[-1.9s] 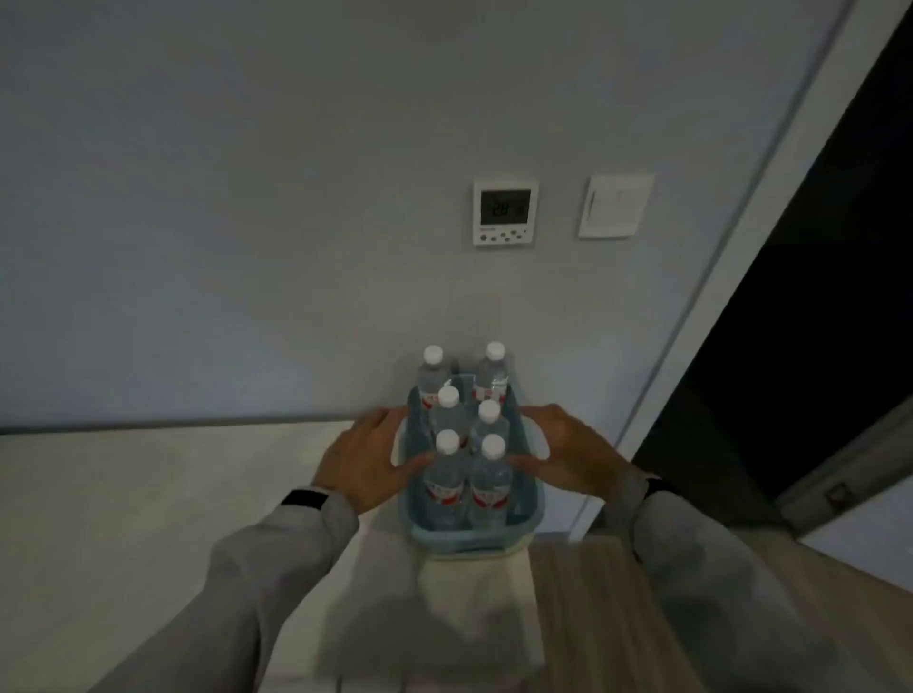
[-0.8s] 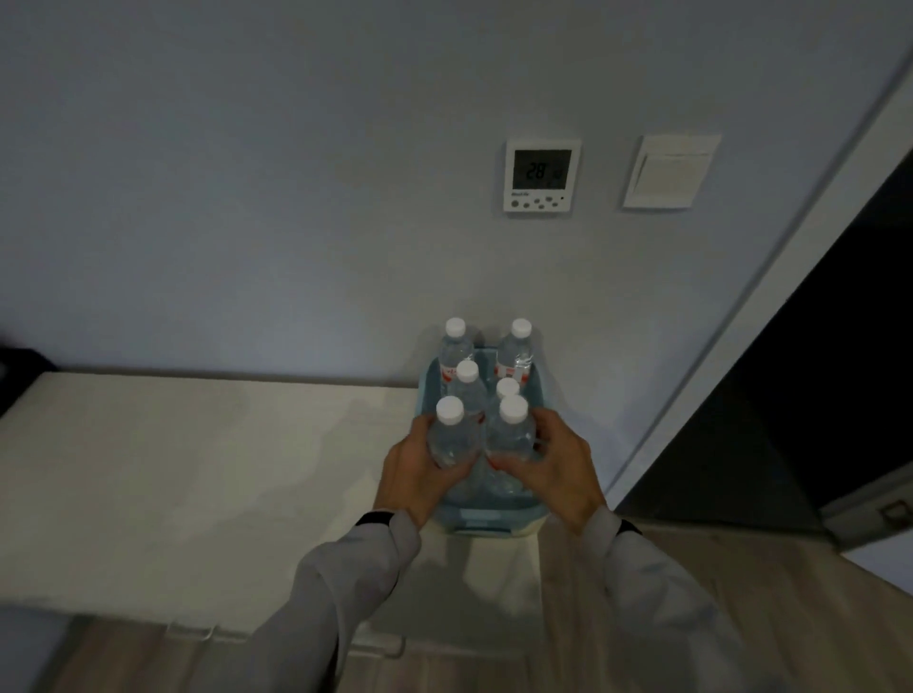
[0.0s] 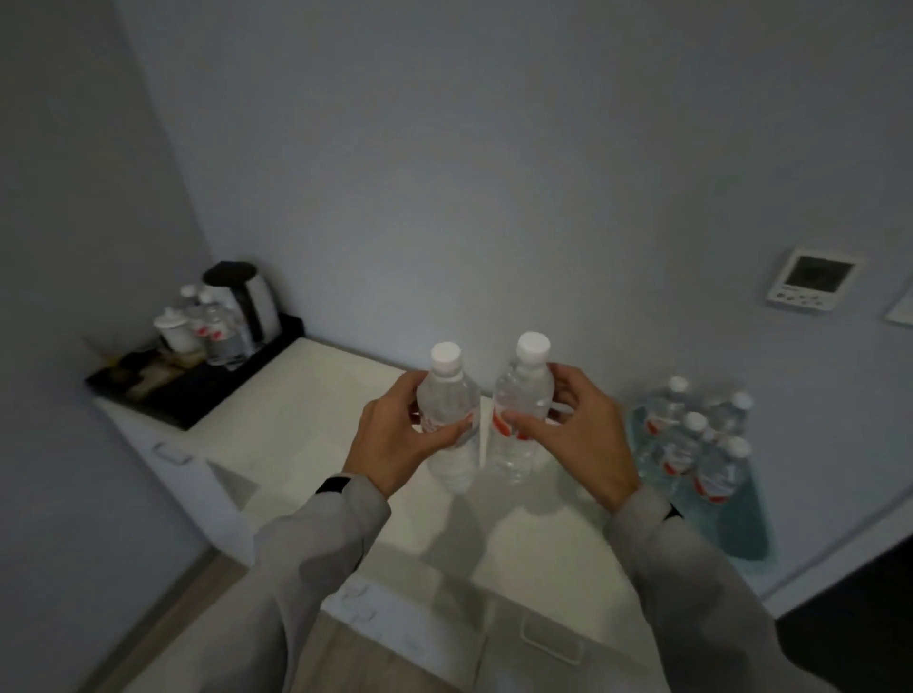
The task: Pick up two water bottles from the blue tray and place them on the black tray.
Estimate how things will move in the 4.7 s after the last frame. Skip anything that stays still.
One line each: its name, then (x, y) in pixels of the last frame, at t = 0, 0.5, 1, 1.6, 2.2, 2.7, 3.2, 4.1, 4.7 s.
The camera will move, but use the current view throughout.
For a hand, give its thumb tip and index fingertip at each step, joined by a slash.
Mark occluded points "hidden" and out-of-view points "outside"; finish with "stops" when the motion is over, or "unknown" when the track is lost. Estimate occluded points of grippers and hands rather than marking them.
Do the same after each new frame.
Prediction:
clear water bottle with white cap and red label: (449, 417) (165, 365) (72, 293) (43, 280) (131, 314) (145, 311) (146, 311) (144, 312) (152, 318)
clear water bottle with white cap and red label: (521, 407) (252, 353) (159, 292) (104, 290) (164, 322) (175, 323) (180, 327) (169, 323) (169, 323)
left hand: (472, 426)/(446, 382) (199, 371)/(181, 332) (100, 303)/(88, 278) (74, 291)/(84, 269) (153, 324)/(157, 307) (166, 322)/(174, 309) (167, 327)/(172, 310) (164, 314)/(179, 308) (173, 318)/(186, 307)
right hand: (506, 419)/(534, 368) (246, 367)/(278, 323) (156, 303)/(187, 275) (114, 302)/(139, 281) (161, 325)/(198, 315) (175, 328)/(205, 319) (179, 336)/(208, 322) (180, 321)/(203, 319) (176, 322)/(203, 319)

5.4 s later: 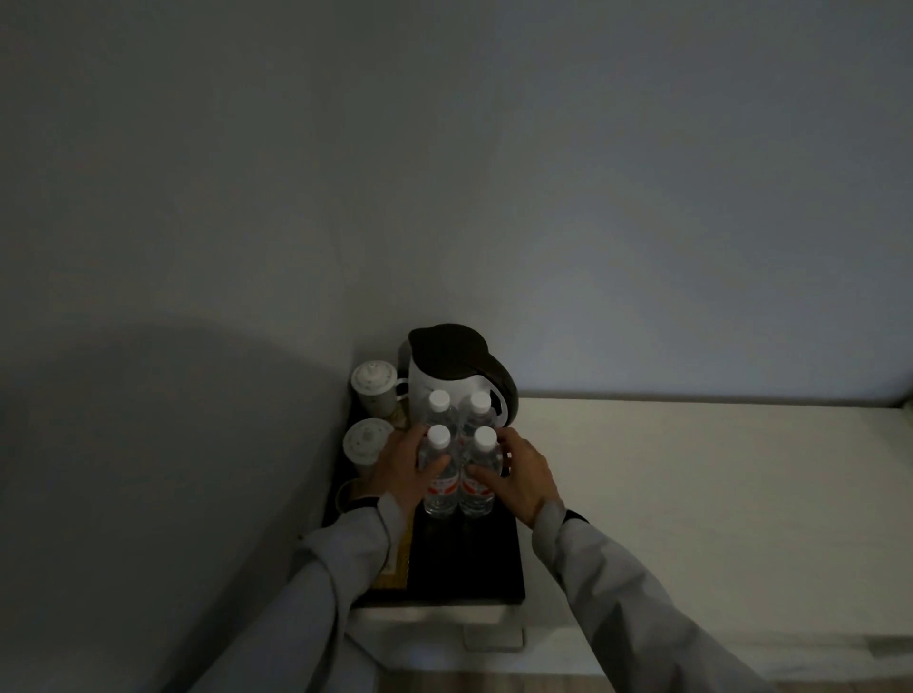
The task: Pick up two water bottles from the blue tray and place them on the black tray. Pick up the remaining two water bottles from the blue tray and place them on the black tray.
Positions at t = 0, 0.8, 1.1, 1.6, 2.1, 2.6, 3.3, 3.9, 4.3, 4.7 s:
clear water bottle with white cap and red label: (481, 473) (481, 477) (481, 475) (481, 475) (481, 474) (482, 474) (535, 505) hidden hidden hidden
left hand: (447, 458)/(435, 430) (446, 458)/(435, 434) (447, 459)/(436, 430) (445, 459)/(434, 430) (445, 459)/(432, 429) (446, 459)/(432, 431) (544, 368)/(518, 291) outside outside outside
right hand: (468, 466)/(486, 435) (470, 471)/(479, 436) (472, 472)/(482, 434) (472, 468)/(482, 432) (474, 470)/(482, 433) (474, 470)/(482, 435) (631, 380)/(654, 301) outside outside outside

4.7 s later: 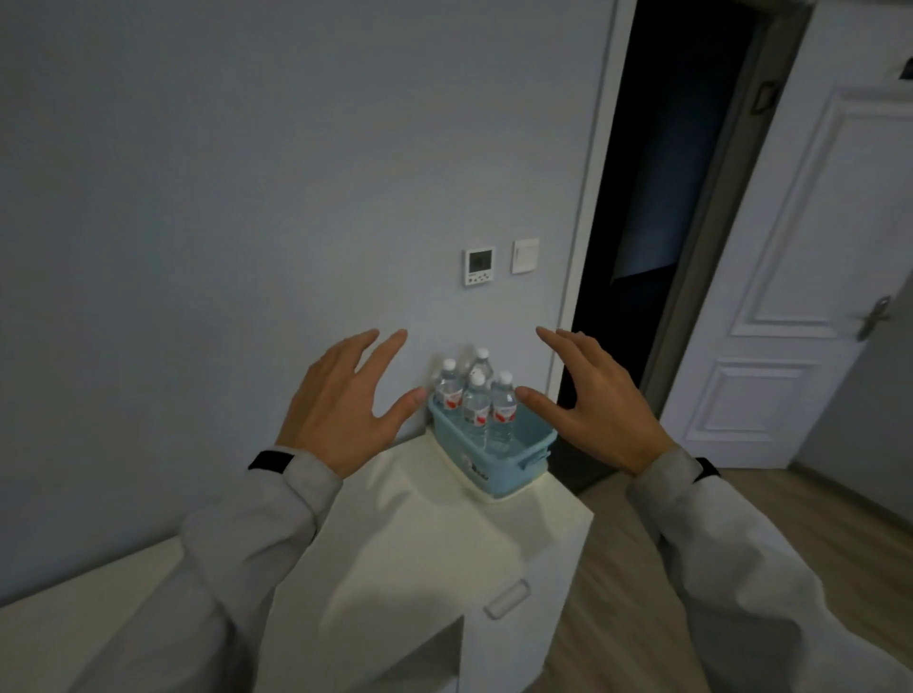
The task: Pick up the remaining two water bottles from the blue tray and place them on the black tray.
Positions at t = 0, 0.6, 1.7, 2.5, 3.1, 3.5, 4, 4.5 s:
clear water bottle with white cap and red label: (475, 407) (475, 407) (479, 398) (472, 377) (340, 453) outside hidden hidden
clear water bottle with white cap and red label: (502, 410) (502, 410) (504, 399) (517, 350) (417, 392) (145, 570) outside outside
left hand: (419, 390)/(398, 333) (488, 347)/(462, 324) (501, 389)/(470, 379) (495, 370)/(464, 361) (373, 436)/(317, 424) outside unknown
right hand: (521, 391)/(544, 327) (532, 341)/(538, 310) (500, 409)/(497, 386) (511, 356)/(505, 334) (409, 407)/(395, 362) (123, 603)/(104, 509) outside outside

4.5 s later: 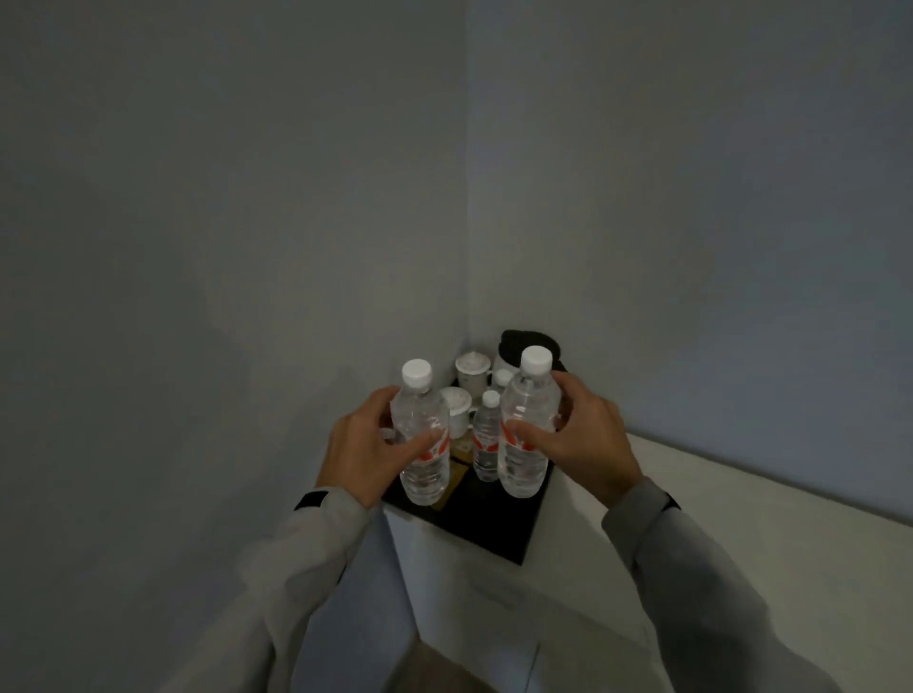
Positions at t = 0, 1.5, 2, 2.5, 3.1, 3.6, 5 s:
clear water bottle with white cap and red label: (421, 433) (467, 443) stops
clear water bottle with white cap and red label: (528, 423) (504, 465) (500, 469) (500, 471) (498, 469) stops
left hand: (440, 434)/(415, 394) (483, 446)/(474, 417) (480, 452)/(470, 419) (473, 454)/(474, 425) (475, 446)/(473, 419) stops
right hand: (509, 426)/(533, 378) (486, 452)/(517, 445) (479, 457)/(513, 448) (484, 466)/(520, 457) (486, 461)/(517, 458) (489, 457)/(517, 444) (492, 451)/(511, 434)

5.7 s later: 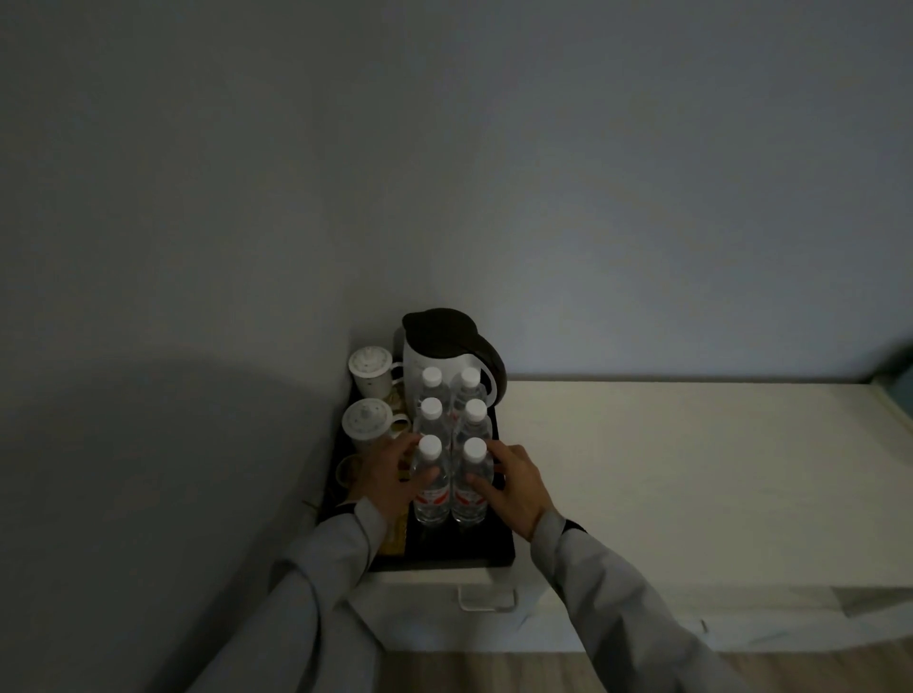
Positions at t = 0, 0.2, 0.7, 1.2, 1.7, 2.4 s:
left hand: (436, 470)/(427, 440) (435, 471)/(427, 443) (434, 471)/(429, 444) (433, 471)/(423, 442) (436, 472)/(427, 442) (445, 444)/(429, 428)

